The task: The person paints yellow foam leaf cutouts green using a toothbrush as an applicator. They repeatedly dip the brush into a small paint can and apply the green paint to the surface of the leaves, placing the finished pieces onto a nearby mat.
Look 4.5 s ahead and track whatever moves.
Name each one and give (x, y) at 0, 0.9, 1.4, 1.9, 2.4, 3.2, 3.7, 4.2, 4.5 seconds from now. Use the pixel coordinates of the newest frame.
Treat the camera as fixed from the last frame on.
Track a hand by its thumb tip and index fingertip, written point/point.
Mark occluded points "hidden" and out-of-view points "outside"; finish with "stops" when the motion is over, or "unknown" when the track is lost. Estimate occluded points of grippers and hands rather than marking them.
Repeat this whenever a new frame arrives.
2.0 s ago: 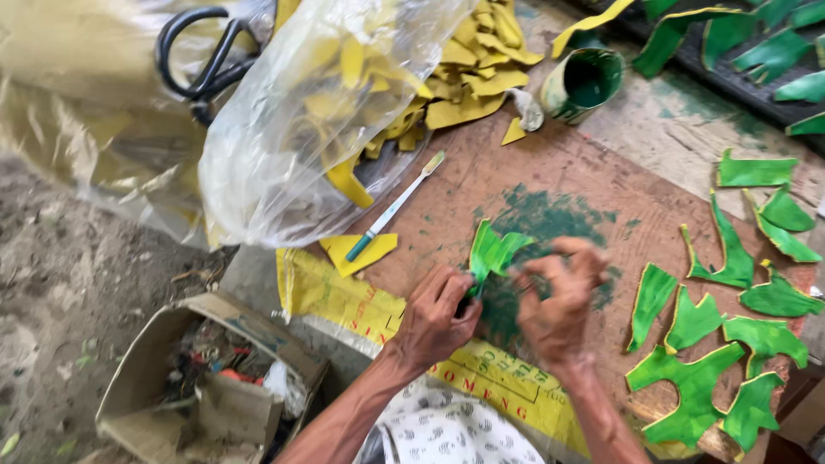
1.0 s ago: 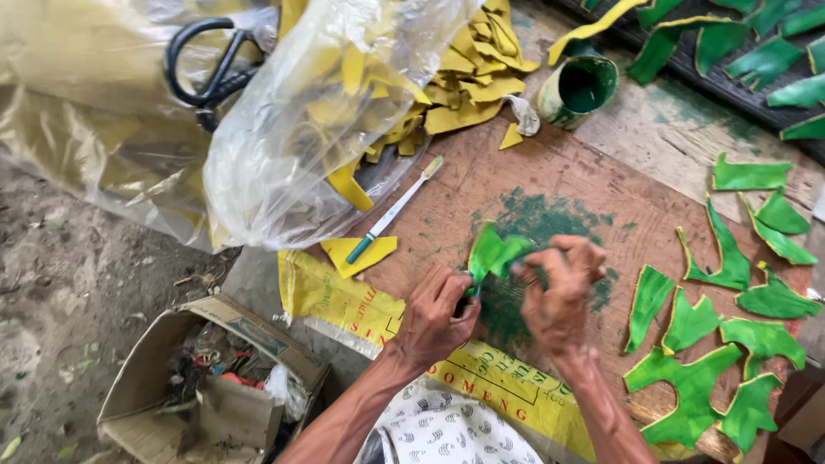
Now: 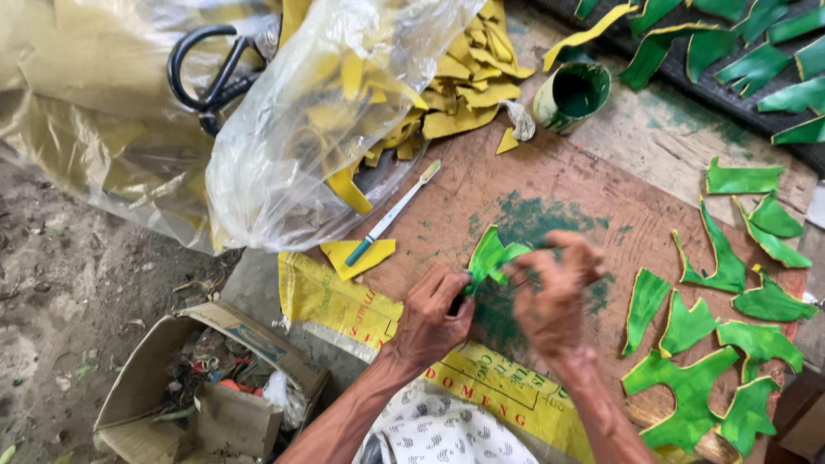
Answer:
small green paint-soaked sponge: (522, 267) (510, 247) (671, 258) (749, 348) (745, 329) outside outside outside outside
green foam cutout with a yellow corner: (491, 258) (484, 256) (517, 255) (650, 238) stops
bunch of green foam cutouts: hidden hidden outside outside outside outside (820, 160) (803, 127) (799, 115)
left hand: (470, 295)/(469, 278) (463, 293)/(458, 267) (494, 285)/(492, 258) (637, 257)/(652, 233) (631, 248)/(660, 209) outside outside (816, 118)/outside outside
right hand: (505, 268)/(520, 270) (483, 263)/(493, 265) (664, 257)/(681, 267) (750, 346)/(762, 353) (742, 330)/(749, 333) outside outside outside outside

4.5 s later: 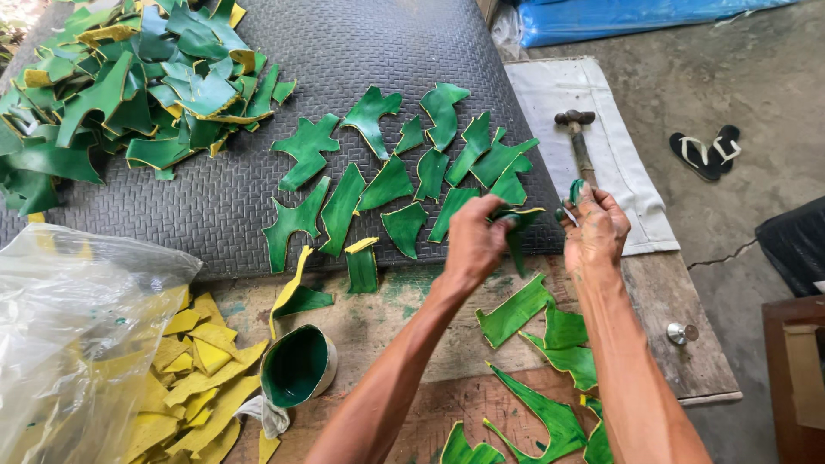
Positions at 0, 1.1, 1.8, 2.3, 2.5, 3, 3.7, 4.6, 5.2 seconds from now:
small green paint-soaked sponge: (576, 191) (556, 178) (587, 182) (585, 189) (466, 237) (400, 271) (342, 286) (365, 303) (341, 307)
bunch of green foam cutouts: (518, 223) (514, 180) (524, 162) (530, 125) (310, 175) (311, 303) (241, 344) (209, 383) (277, 423)
left hand: (509, 222)/(505, 208) (509, 200)/(500, 173) (504, 178)/(497, 158) (507, 151)/(503, 125) (293, 217)/(297, 197) (291, 314)/(295, 300) (216, 398)/(202, 303) (225, 385)/(205, 374) outside/(244, 427)
right hand: (585, 189)/(587, 191) (561, 172)/(563, 174) (594, 181)/(596, 182) (589, 187)/(588, 189) (464, 256)/(468, 254) (391, 288)/(400, 279) (354, 283)/(353, 272) (350, 291)/(357, 287) (345, 304)/(341, 303)

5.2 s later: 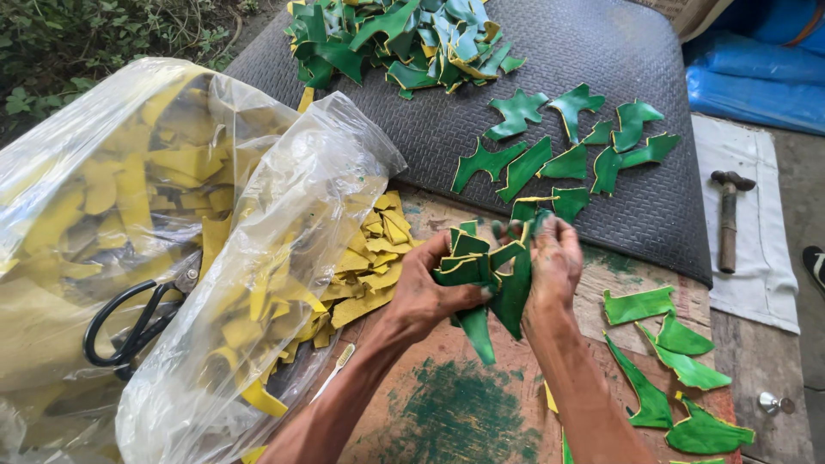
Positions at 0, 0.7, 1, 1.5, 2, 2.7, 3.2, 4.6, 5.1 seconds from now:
small green paint-soaked sponge: (543, 220) (543, 240) (536, 246) (526, 223) (550, 186) (640, 215) (615, 213) (564, 173) (577, 174)
bunch of green foam cutouts: (483, 273) (512, 299) (491, 302) (460, 268) (416, 127) (412, 30) stops
bunch of green foam cutouts: (523, 210) (523, 210) (523, 210) (523, 210) (523, 210) (523, 210) (548, 223) (557, 212) (568, 220)
left hand: (489, 292)/(480, 258) (524, 337)/(514, 295) (500, 335)/(510, 284) (461, 284)/(462, 264) (411, 134)/(401, 122) (408, 24)/(397, 4) (538, 208)/(547, 204) (552, 210)/(584, 183) (566, 222)/(592, 197)
right hand: (551, 218)/(541, 219) (551, 241)/(551, 239) (542, 247)/(543, 248) (529, 223)/(529, 229) (555, 180)/(562, 183) (645, 212)/(650, 218) (619, 209)/(621, 212) (569, 169)/(564, 172) (582, 167)/(577, 172)

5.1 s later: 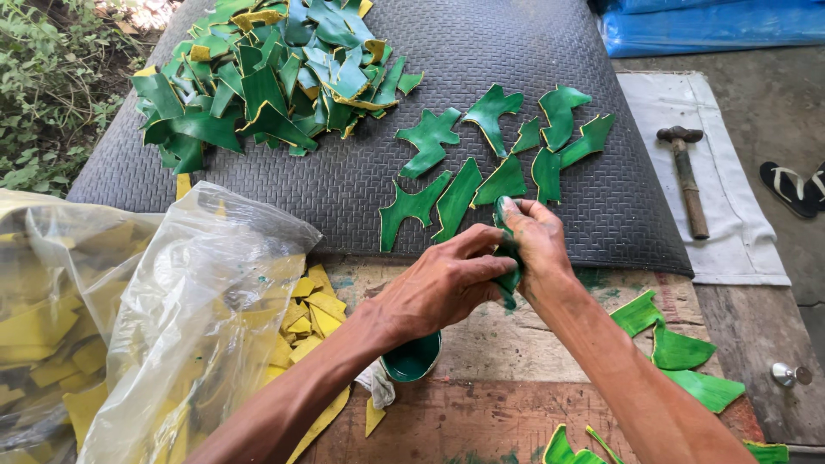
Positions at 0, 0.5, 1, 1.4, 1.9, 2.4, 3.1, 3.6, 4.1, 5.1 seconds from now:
small green paint-soaked sponge: (503, 209) (538, 204) (570, 199) (589, 200) (602, 201) (617, 192) (629, 200) (612, 199) (555, 205) (606, 154)
bunch of green foam cutouts: (507, 271) (531, 293) (532, 258) (533, 221) (537, 185) (569, 156) (491, 115) (423, 138) (413, 173) (488, 172)
left hand: (497, 300)/(516, 268) (516, 301)/(517, 280) (525, 263)/(525, 237) (507, 240)/(508, 214) (537, 201)/(517, 177) (571, 166)/(554, 140) (488, 119)/(476, 105) (428, 145)/(404, 120) (408, 197)/(416, 172) (484, 198)/(471, 169)
right hand: (505, 202)/(502, 205) (517, 234)/(510, 234) (571, 191)/(576, 196) (590, 198)/(599, 204) (602, 199)/(606, 208) (621, 188)/(626, 194) (634, 193)/(638, 198) (616, 193)/(618, 196) (559, 200)/(562, 202) (614, 146)/(613, 152)

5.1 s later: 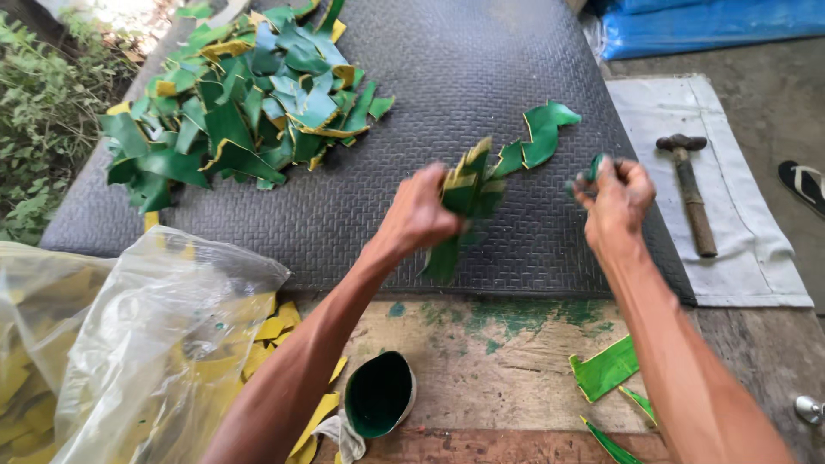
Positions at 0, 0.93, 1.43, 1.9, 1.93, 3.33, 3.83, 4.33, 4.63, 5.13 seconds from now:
small green paint-soaked sponge: (597, 166) (628, 143) (631, 146) (608, 137) (607, 133) (620, 173) (605, 175) (499, 375) outside outside
bunch of green foam cutouts: (468, 193) (575, 133) (420, 53) hidden hidden (220, 130) (220, 130) hidden hidden hidden
left hand: (461, 225)/(447, 194) (569, 139)/(546, 106) (415, 50)/(393, 26) unknown
right hand: (604, 158)/(605, 164) (635, 132)/(638, 134) (636, 146)/(638, 144) (602, 155)/(603, 151) (601, 155)/(602, 151) (606, 187)/(609, 181) (606, 196)/(608, 189) unknown

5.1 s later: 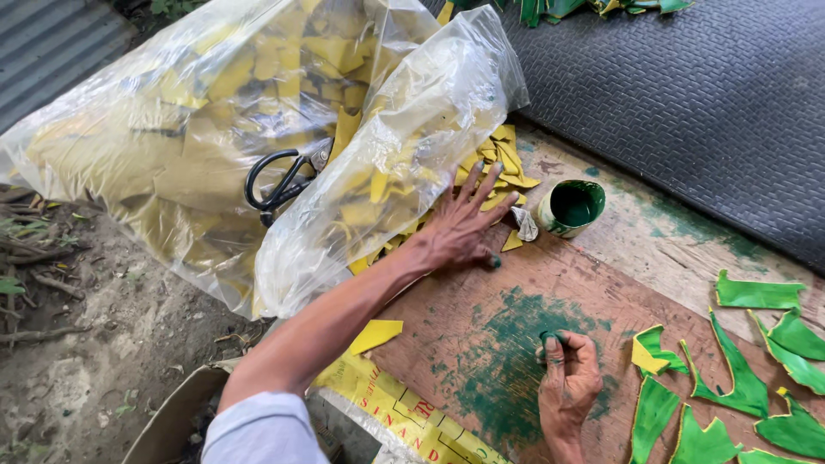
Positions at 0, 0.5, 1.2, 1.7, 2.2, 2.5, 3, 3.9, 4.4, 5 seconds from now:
small green paint-soaked sponge: (549, 339) (553, 341) (555, 343) (554, 340) (598, 353) (565, 290) (542, 268) (575, 294) (547, 302) (541, 303)
yellow foam cutout: hidden hidden (510, 211) (498, 215) (507, 322) (521, 311) (517, 308) (477, 349) (496, 324) (495, 323)
left hand: (497, 259)/(516, 193) (477, 214)/(497, 200) (489, 219)/(482, 212) (475, 227)/(466, 230) (457, 317)/(466, 293) (525, 394)/(516, 334) (547, 388)/(526, 318) (483, 319)/(502, 311) (481, 369)/(492, 332) (499, 395)/(509, 335)
right hand: (552, 339)/(556, 337) (557, 342)/(560, 339) (557, 343)/(562, 339) (558, 341)/(562, 338) (601, 349)/(606, 348) (568, 287)/(568, 283) (546, 264)/(544, 264) (578, 293)/(576, 291) (553, 301)/(553, 299) (546, 301)/(546, 299)

